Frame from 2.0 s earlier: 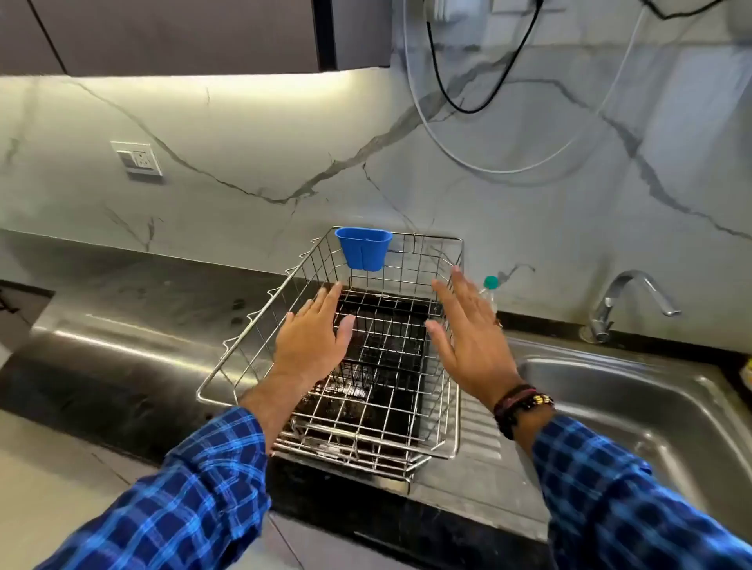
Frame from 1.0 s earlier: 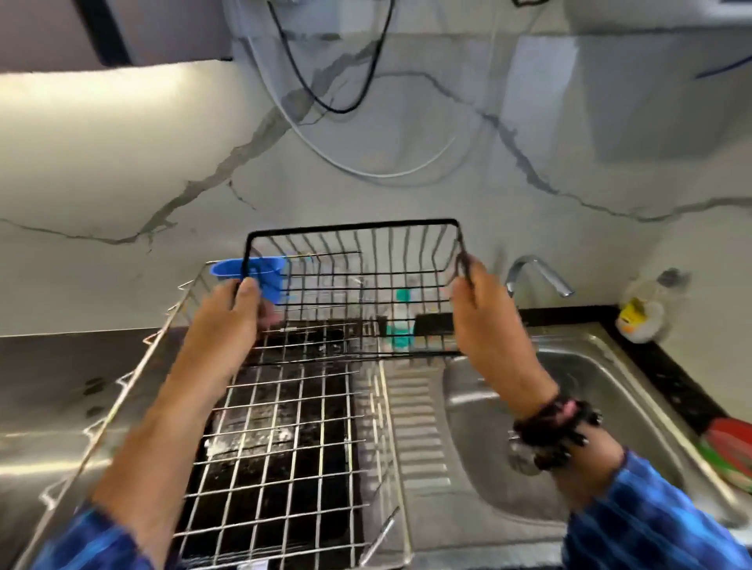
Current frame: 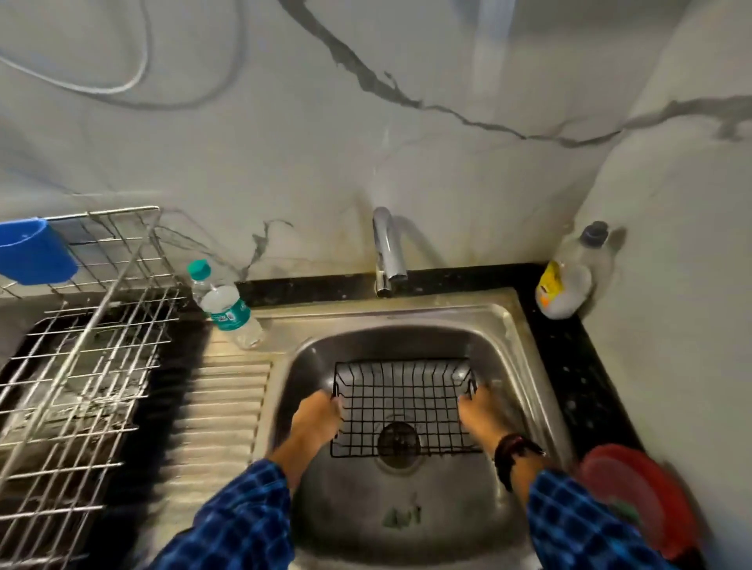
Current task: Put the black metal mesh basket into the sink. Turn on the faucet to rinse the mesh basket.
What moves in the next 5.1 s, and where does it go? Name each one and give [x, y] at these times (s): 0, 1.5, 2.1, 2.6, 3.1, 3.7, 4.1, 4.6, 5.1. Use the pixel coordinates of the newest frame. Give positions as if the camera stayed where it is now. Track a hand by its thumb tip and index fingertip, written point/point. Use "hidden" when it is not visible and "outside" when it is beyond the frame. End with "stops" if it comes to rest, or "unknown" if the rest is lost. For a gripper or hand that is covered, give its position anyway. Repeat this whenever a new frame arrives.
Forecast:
black wire mesh basket: [403, 409] [403, 408] [403, 408] [412, 387] [419, 352] [439, 352] [442, 340] [433, 312] [437, 348]
left hand: [329, 400]/[331, 406] [390, 273]/[381, 272] [362, 413]/[346, 423] [368, 403]/[367, 395] [362, 392]/[357, 373] [377, 382]/[370, 363] [369, 364]/[369, 346] [362, 334]/[359, 322] [366, 380]/[364, 362]
right hand: [469, 396]/[470, 398] [506, 478]/[496, 458] [488, 473]/[480, 451] [442, 384]/[439, 370] [365, 355]/[361, 348] [440, 309]/[427, 319] [382, 352]/[369, 344] [391, 372]/[372, 331] [397, 426]/[401, 379]

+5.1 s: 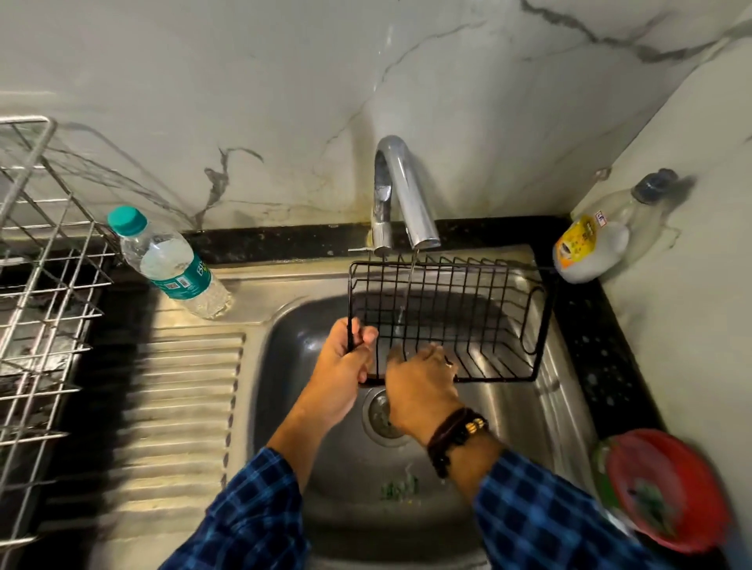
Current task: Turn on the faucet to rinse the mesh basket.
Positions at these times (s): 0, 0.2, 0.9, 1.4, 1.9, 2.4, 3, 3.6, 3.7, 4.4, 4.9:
black wire mesh basket: [449, 320] [444, 334] [470, 353] [455, 315] [398, 332] [360, 324] [342, 322] [404, 309] [423, 318] [497, 319] [450, 328]
left hand: [363, 357]/[363, 339] [370, 373]/[364, 354] [397, 416]/[401, 402] [406, 402]/[406, 389] [354, 408]/[338, 392] [321, 343]/[310, 328] [309, 337]/[285, 334] [333, 361]/[315, 336] [357, 354]/[349, 338] [399, 336]/[415, 299] [400, 350]/[413, 316]
right hand: [399, 408]/[402, 352] [385, 352]/[395, 351] [384, 335]/[391, 346] [381, 324]/[422, 281] [437, 283]/[446, 264] [396, 372]/[413, 398] [375, 378]/[374, 368] [483, 324]/[476, 304] [497, 338]/[498, 318] [563, 368]/[582, 343] [505, 353]/[518, 313]

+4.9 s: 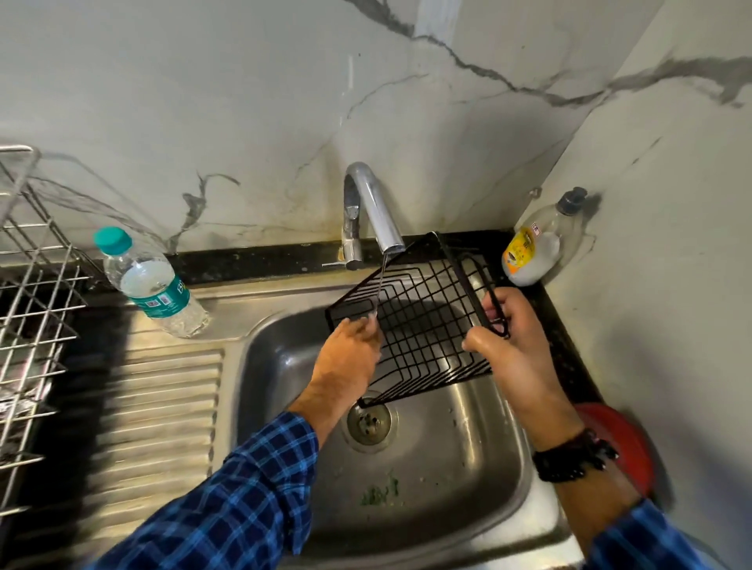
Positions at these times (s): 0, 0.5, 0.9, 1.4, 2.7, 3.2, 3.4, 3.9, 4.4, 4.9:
black wire mesh basket: [417, 323] [396, 307] [361, 291] [351, 275] [372, 305] [391, 345] [388, 332] [416, 312] [414, 313] [397, 349]
left hand: [373, 355]/[384, 323] [378, 374]/[381, 359] [353, 354]/[345, 347] [372, 311]/[355, 289] [393, 300]/[396, 282] [407, 353]/[411, 332] [371, 351]/[370, 334] [332, 284]/[329, 301] [327, 308]/[336, 291] [326, 284]/[334, 268]
right hand: [464, 338]/[472, 306] [461, 338]/[461, 295] [431, 306]/[435, 264] [408, 303]/[416, 283] [407, 262]/[414, 272] [371, 331]/[359, 281] [371, 343]/[380, 273] [395, 377]/[393, 294] [386, 369]/[404, 288] [397, 350]/[408, 308]

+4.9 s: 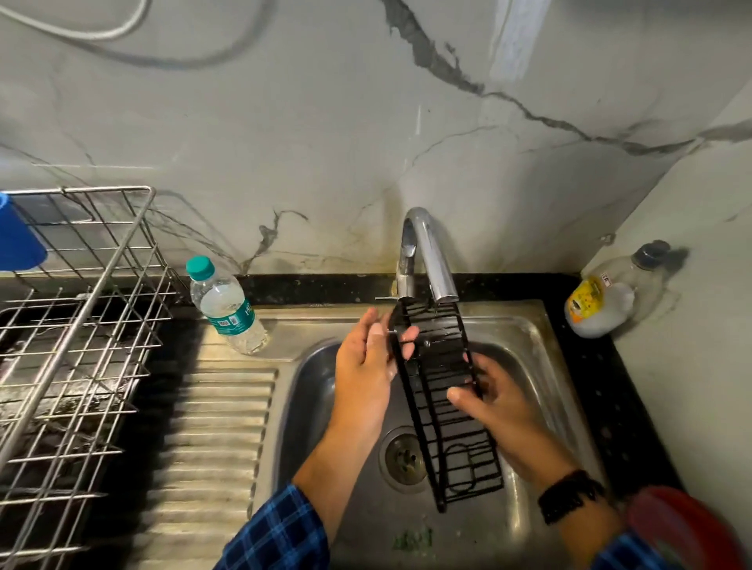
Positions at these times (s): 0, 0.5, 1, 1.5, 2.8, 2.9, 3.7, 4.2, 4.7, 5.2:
black wire mesh basket: [444, 397] [453, 395] [437, 398] [450, 358] [431, 359] [427, 354] [410, 373] [430, 375] [416, 393] [423, 385]
left hand: [379, 324]/[388, 309] [419, 323]/[396, 313] [392, 324]/[412, 339] [379, 315]/[385, 340] [340, 323]/[370, 333] [337, 323]/[366, 333] [404, 328]/[382, 343] [404, 329]/[407, 353] [413, 304]/[414, 335] [407, 309]/[397, 356]
right hand: [444, 398]/[459, 353] [453, 390]/[463, 358] [431, 444]/[453, 366] [405, 416]/[422, 328] [472, 317]/[477, 306] [484, 310]/[495, 295] [441, 375]/[479, 330] [499, 316]/[466, 333] [425, 341]/[425, 330] [464, 330]/[454, 325]

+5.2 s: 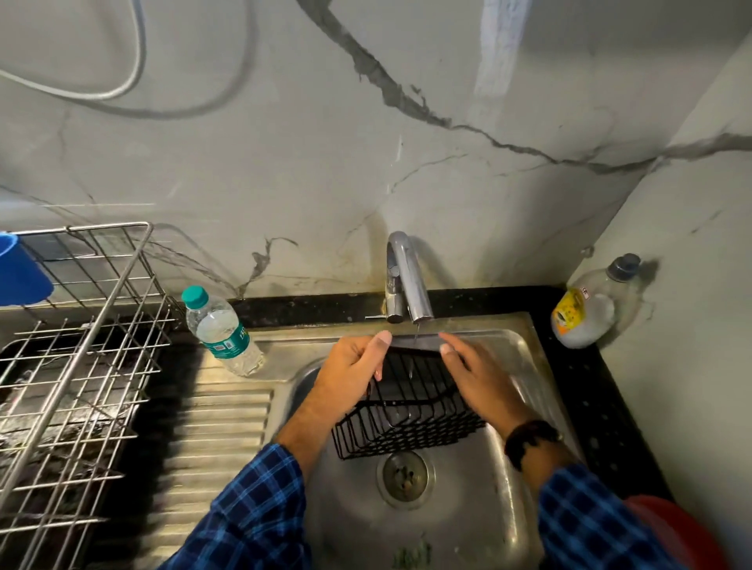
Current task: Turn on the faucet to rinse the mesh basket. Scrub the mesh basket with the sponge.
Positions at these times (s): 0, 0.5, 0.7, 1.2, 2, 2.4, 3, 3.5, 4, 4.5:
black wire mesh basket: [408, 402] [417, 399] [407, 395] [422, 391] [463, 390] [476, 400] [391, 412] [355, 398] [364, 430] [372, 493]
left hand: [389, 329]/[381, 374] [413, 341]/[404, 372] [390, 350]/[373, 373] [356, 390]/[361, 403] [378, 382]/[386, 379] [398, 390]/[393, 381] [310, 397]/[316, 381] [273, 388]/[259, 349] [286, 442]/[284, 400] [281, 510]/[279, 468]
right hand: [446, 346]/[440, 341] [411, 337]/[415, 355] [451, 328]/[467, 352] [468, 347]/[486, 382] [529, 375]/[525, 372] [577, 387]/[541, 404] [473, 388]/[459, 409] [435, 379]/[428, 371] [584, 450]/[570, 434] outside/[652, 536]

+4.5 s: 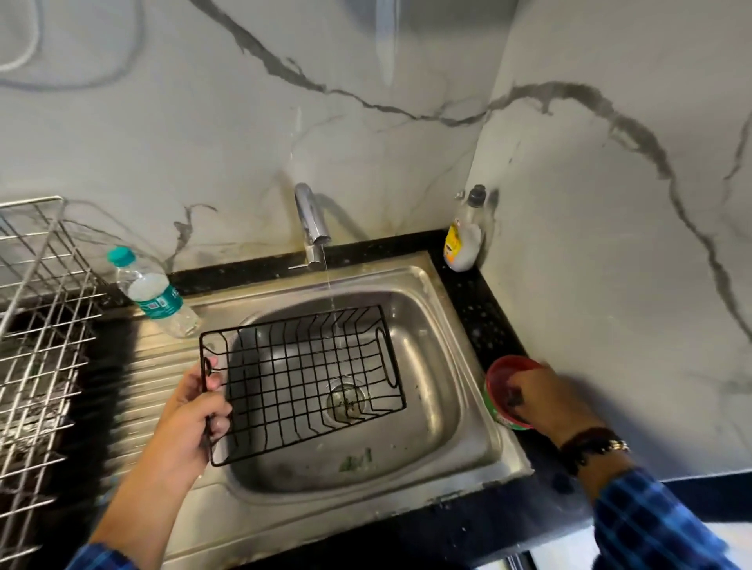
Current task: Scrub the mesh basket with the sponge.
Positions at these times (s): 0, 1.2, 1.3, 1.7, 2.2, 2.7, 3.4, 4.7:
black wire mesh basket: [302, 382] [361, 389] [358, 381] [342, 366] [344, 357] [339, 353] [329, 341] [361, 337]
small green sponge: hidden [349, 361] [311, 381] [332, 379] [317, 393] [299, 396] [312, 375] [310, 319]
left hand: [227, 407]/[219, 369] [288, 425]/[277, 375] [286, 420]/[272, 369] [271, 409]/[256, 358] [277, 386]/[260, 337] [271, 383]/[254, 333] [265, 373]/[249, 325] [299, 381]/[289, 334]
right hand: [512, 405]/[514, 382] [348, 361]/[345, 356] [317, 374]/[309, 381] [336, 374]/[335, 376] [319, 390]/[319, 387] [302, 407]/[294, 402] [304, 384]/[296, 378] [303, 318]/[304, 314]

